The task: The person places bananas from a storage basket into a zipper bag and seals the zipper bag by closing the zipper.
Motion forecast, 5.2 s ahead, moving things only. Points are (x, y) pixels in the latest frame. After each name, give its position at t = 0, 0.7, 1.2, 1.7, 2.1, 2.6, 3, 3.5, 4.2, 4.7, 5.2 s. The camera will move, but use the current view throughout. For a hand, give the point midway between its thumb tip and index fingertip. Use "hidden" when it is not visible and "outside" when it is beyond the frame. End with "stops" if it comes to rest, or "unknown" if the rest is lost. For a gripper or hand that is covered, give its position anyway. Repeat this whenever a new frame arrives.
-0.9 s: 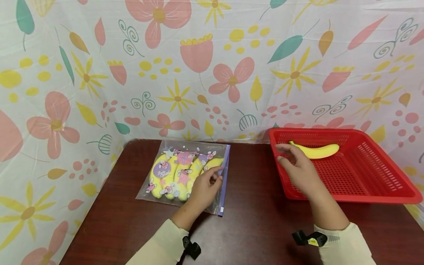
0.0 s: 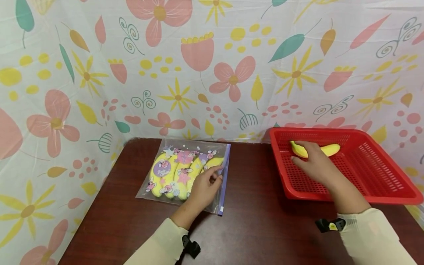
yellow banana: (316, 152) (316, 152) (316, 152) (316, 152) (316, 152) (315, 152) (315, 152) (315, 161) (313, 167) (313, 171) (311, 167)
right hand: (299, 151) (303, 154) (308, 156) (308, 156) (308, 157) (309, 158) (311, 158) (311, 163) unknown

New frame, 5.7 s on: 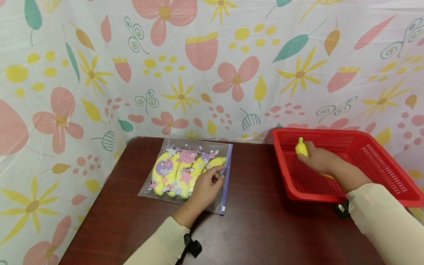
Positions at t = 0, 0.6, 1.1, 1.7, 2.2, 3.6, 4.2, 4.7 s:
yellow banana: (311, 160) (311, 155) (299, 155) (283, 157) (266, 167) (235, 188) (226, 187) (221, 183)
right hand: (307, 151) (309, 145) (298, 148) (283, 152) (265, 158) (234, 171) (231, 171) (230, 167)

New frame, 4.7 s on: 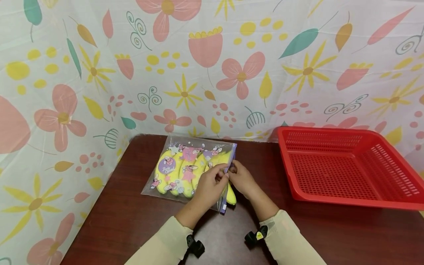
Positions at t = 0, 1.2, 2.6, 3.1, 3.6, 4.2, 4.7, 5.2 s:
yellow banana: (225, 183) (216, 180) (213, 177) stops
left hand: (235, 170) (237, 171) (237, 172) (240, 187) (239, 213) (231, 213) (222, 211) (214, 208)
right hand: (233, 166) (228, 171) (225, 175) (237, 167) (241, 161) (239, 157) (242, 154) (246, 154)

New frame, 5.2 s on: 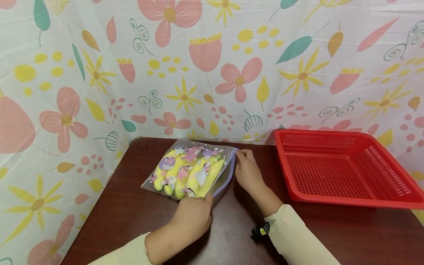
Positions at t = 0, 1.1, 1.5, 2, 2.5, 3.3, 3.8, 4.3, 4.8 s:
yellow banana: (209, 179) (207, 167) (208, 161) (216, 152) (220, 155) (228, 175) (230, 169) (231, 169) (230, 173)
clear printed zipper bag with bananas: (192, 172) (204, 161) (211, 158) (219, 153) (222, 154) (230, 161) (231, 155) (232, 156) (234, 159)
left hand: (213, 208) (186, 176) (181, 156) (186, 135) (191, 138) (200, 133) (201, 127) (200, 128) (199, 132)
right hand: (244, 156) (254, 141) (262, 137) (272, 130) (277, 132) (283, 131) (285, 128) (276, 127) (251, 130)

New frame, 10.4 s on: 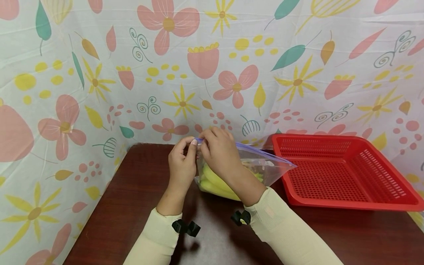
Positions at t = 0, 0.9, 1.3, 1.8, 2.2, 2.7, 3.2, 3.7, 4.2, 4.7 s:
right hand: (209, 140) (212, 140) (213, 140) (215, 141) (217, 141) (220, 142) (223, 143) (223, 143) stops

